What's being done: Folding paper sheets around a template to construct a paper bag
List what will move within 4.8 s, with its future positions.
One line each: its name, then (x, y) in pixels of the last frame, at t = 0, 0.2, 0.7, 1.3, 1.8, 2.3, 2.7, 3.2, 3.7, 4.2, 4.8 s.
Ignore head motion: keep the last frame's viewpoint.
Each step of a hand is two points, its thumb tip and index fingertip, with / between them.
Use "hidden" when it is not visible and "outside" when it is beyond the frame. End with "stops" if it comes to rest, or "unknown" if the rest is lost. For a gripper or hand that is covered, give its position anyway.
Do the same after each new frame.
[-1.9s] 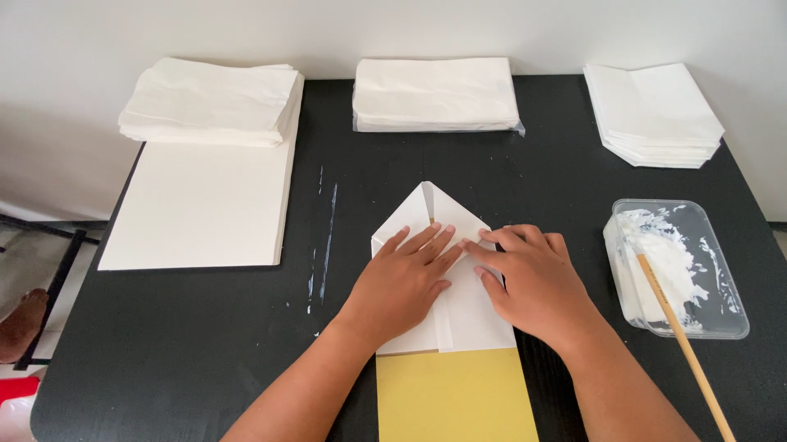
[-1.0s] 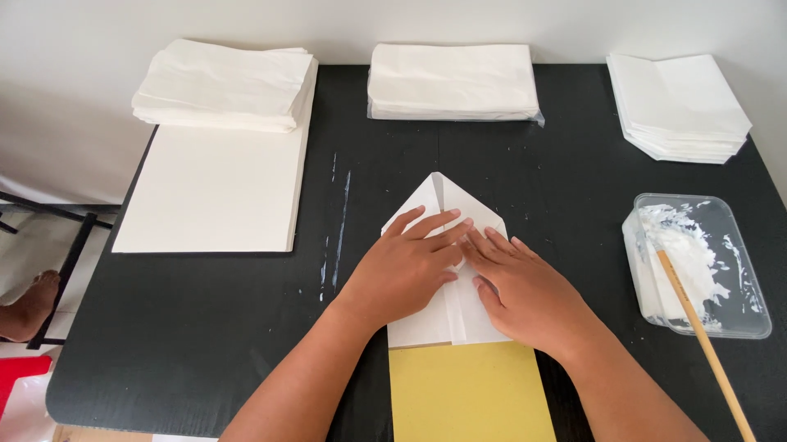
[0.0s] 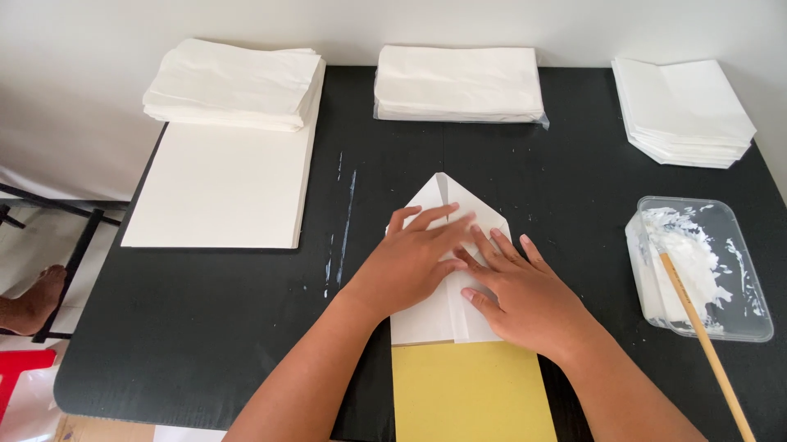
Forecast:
left hand: (467, 265)/(466, 239) (444, 248)/(435, 202) (449, 244)/(440, 204) (447, 243)/(442, 204) (445, 240)/(441, 198) (447, 251)/(456, 214) (443, 259)/(450, 256) (454, 254)/(456, 251) (445, 239)/(438, 203) (447, 241)/(448, 202) (451, 244)/(450, 206)
right hand: (469, 291)/(458, 259) (466, 291)/(456, 256) (465, 293)/(455, 256) (453, 269)/(457, 260) (455, 263)/(457, 269) (471, 271)/(461, 274) (475, 281)/(459, 274) (475, 276)/(461, 271) (474, 273)/(460, 267) (457, 273)/(455, 268) (457, 273)/(457, 271)

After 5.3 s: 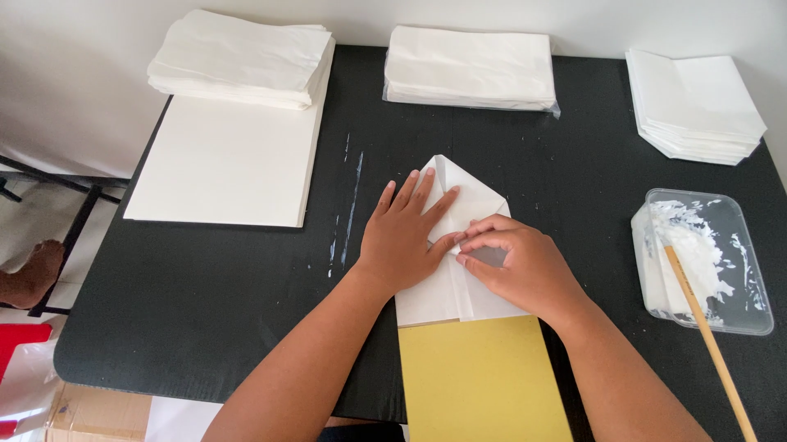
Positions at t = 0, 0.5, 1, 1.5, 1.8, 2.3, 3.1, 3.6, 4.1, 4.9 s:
left hand: (463, 233)/(456, 190) (468, 234)/(454, 189) (463, 234)/(454, 189) (462, 240)/(455, 191) (462, 235)/(456, 191) (457, 227)/(457, 190) (457, 229)/(456, 190) (445, 189)/(444, 156) (449, 185)/(436, 149) (480, 215)/(483, 170)
right hand: (466, 260)/(462, 255) (465, 255)/(463, 251) (471, 261)/(460, 252) (471, 267)/(459, 253) (475, 265)/(459, 258) (469, 275)/(456, 260) (469, 283)/(457, 246) (457, 298)/(459, 253) (457, 299)/(462, 253) (465, 244)/(482, 209)

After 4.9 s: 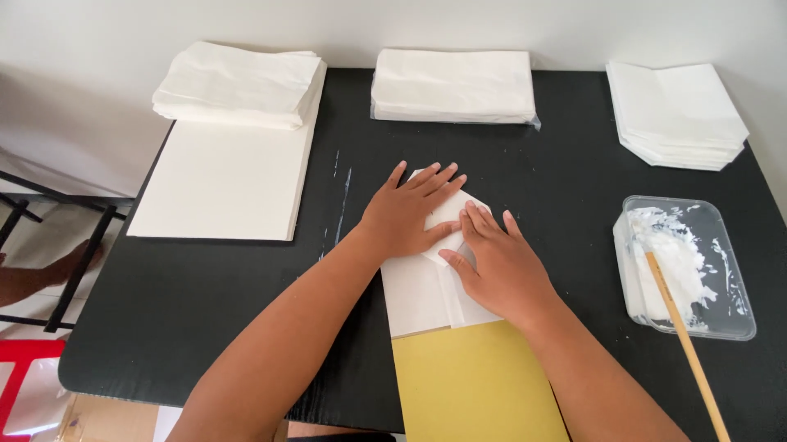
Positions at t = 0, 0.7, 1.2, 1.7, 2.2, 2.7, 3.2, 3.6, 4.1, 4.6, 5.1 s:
yellow cardboard template: (470, 379) (472, 377) (469, 377) (469, 375) (471, 376) (459, 381) (452, 380) stops
left hand: (460, 226)/(463, 183) (454, 236)/(452, 180) (449, 242)/(445, 181) (448, 241)/(445, 180) (427, 191)/(417, 140) (433, 255)/(444, 222) (433, 267)/(441, 235) (432, 283)/(441, 237) (431, 281)/(443, 235) (420, 273)/(439, 231) (428, 261)/(442, 233)
right hand: (444, 254)/(462, 221) (445, 258)/(460, 217) (446, 270)/(439, 254) (448, 278)/(441, 262) (449, 283)/(447, 268) (446, 284)/(439, 257) (447, 292)/(479, 310) (453, 296)/(449, 289) (451, 275)/(448, 266) (445, 274)/(447, 261) (448, 253)/(447, 248)

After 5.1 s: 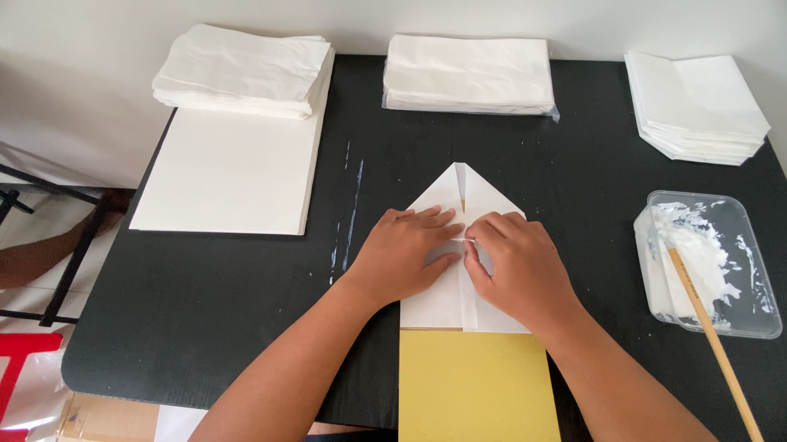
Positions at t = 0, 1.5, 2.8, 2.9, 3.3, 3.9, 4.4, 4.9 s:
yellow cardboard template: (476, 383) (463, 391) stops
left hand: (449, 257)/(462, 228) (446, 237)/(449, 230) (435, 251)/(446, 245) (436, 255)/(446, 246) (434, 252)/(441, 243) (456, 259)/(455, 238) stops
right hand: (470, 248)/(468, 243) (477, 229)/(474, 229) (479, 236)/(461, 226) (470, 256)/(451, 245) (485, 250)/(471, 229) (507, 261)/(488, 239) (503, 275)/(486, 248) (502, 286)/(490, 246)

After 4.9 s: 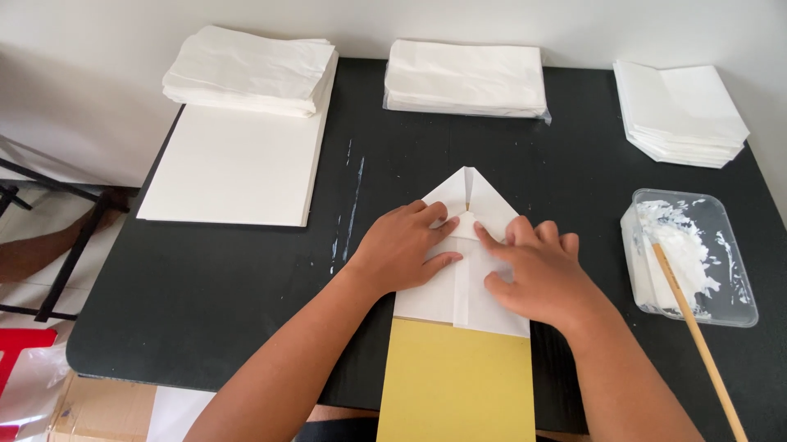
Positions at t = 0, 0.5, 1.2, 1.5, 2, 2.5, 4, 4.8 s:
yellow cardboard template: (459, 381) (460, 377) (473, 374) (485, 371) (473, 372) (471, 368) (485, 381) (486, 384)
left hand: (455, 254)/(451, 225) (449, 252)/(445, 226) (444, 259)/(445, 228) (452, 267)/(450, 229) (446, 229)/(446, 221) (437, 224)/(444, 221) (444, 179)/(443, 176) (452, 177)/(451, 175)
right hand: (496, 276)/(485, 239) (490, 263)/(478, 236) (490, 244)/(463, 219) (490, 238)/(463, 213) (475, 225)/(475, 200) (477, 218)/(466, 203) (464, 230)/(470, 198) (466, 225)/(486, 195)

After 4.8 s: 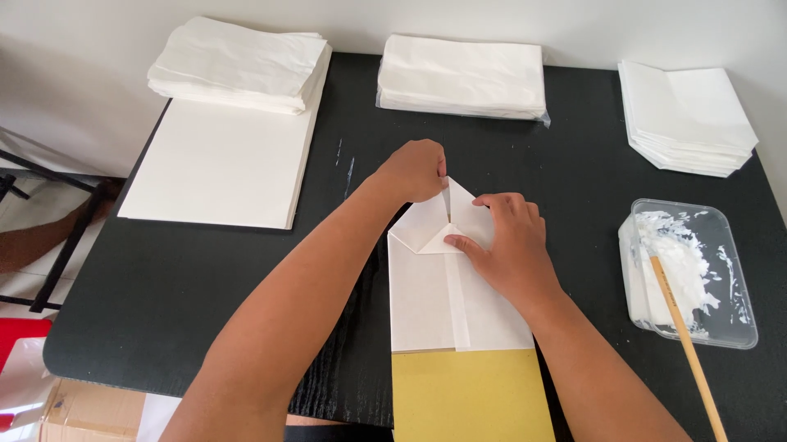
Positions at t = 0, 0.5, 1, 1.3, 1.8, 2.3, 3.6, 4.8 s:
yellow cardboard template: (469, 398) (467, 404) (469, 402) (470, 401) (466, 400) (461, 400) (460, 394) (484, 391)
left hand: (442, 181)/(441, 179) (452, 183)/(453, 171) (453, 175)/(458, 171) (467, 182)/(467, 181) (470, 184)/(471, 180) (454, 200)/(458, 182) (441, 201)/(449, 181) (447, 192)/(450, 178)
right hand: (453, 234)/(475, 202) (461, 245)/(485, 205) (463, 242)/(475, 214) (461, 239)/(466, 217) (464, 239)/(452, 226) (464, 237)/(451, 220) (470, 231)/(479, 202) (469, 224)/(476, 205)

